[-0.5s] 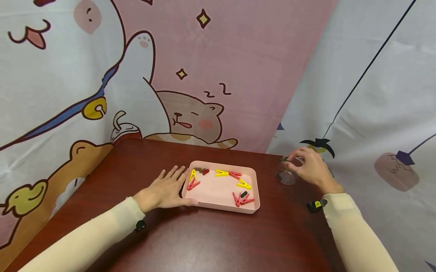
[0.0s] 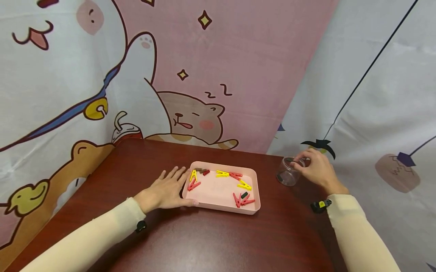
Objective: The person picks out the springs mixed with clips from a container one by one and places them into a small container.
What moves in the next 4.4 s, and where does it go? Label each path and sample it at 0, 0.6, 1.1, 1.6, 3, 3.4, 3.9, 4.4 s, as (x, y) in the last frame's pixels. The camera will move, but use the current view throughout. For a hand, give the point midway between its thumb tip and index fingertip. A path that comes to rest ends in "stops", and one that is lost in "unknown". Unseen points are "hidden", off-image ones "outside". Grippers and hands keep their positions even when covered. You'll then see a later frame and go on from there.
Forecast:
dark green spring: (292, 161) (293, 160) (283, 173) stops
right hand: (299, 164) (301, 165) (299, 158) (297, 159) (267, 162) (259, 163) (252, 164) (237, 167)

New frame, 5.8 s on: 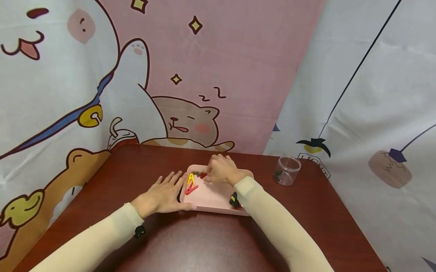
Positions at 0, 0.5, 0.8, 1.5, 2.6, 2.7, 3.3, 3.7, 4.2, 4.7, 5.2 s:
red spring: (204, 175) (204, 176) (203, 175) (206, 174) (217, 171) (219, 172) (231, 171) (239, 172) (250, 172) (262, 167) (273, 163)
right hand: (211, 178) (210, 179) (209, 178) (211, 177) (222, 174) (225, 174) (237, 174) (245, 175) (256, 174) (267, 170) (279, 165)

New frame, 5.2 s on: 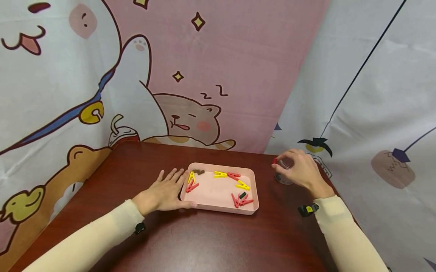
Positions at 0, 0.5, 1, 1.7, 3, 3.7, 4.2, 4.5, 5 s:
red spring: (275, 162) (283, 160) (289, 161) (293, 160) hidden hidden hidden hidden (287, 182)
right hand: (281, 164) (289, 164) (295, 165) (299, 163) (280, 159) (261, 164) (247, 164) (242, 164) (235, 163)

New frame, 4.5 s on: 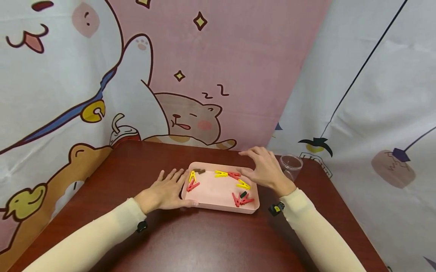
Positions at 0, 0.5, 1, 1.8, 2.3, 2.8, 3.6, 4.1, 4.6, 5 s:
right hand: (243, 163) (236, 162) (230, 162) (220, 166) (215, 169) (209, 170) (208, 174) (207, 175) (209, 175) (211, 174)

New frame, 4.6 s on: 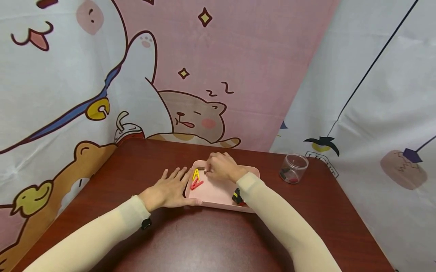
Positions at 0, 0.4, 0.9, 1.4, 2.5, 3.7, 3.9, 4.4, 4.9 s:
brown spring: (206, 171) (209, 171) (215, 170) (221, 172) (246, 171) (276, 164) (281, 162) (291, 160) (296, 159)
right hand: (212, 173) (215, 173) (220, 172) (227, 174) (252, 174) (281, 168) (287, 167) (297, 163) (301, 161)

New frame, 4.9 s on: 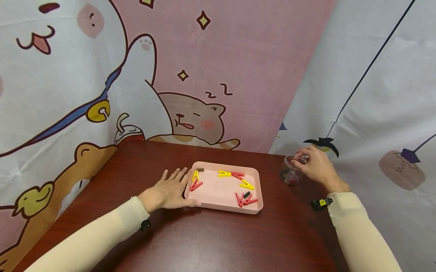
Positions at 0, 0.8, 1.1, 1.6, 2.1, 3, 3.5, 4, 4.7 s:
right hand: (300, 162) (300, 155) (298, 153) (293, 155) (284, 156) (265, 158) (254, 157) (243, 159) (229, 162)

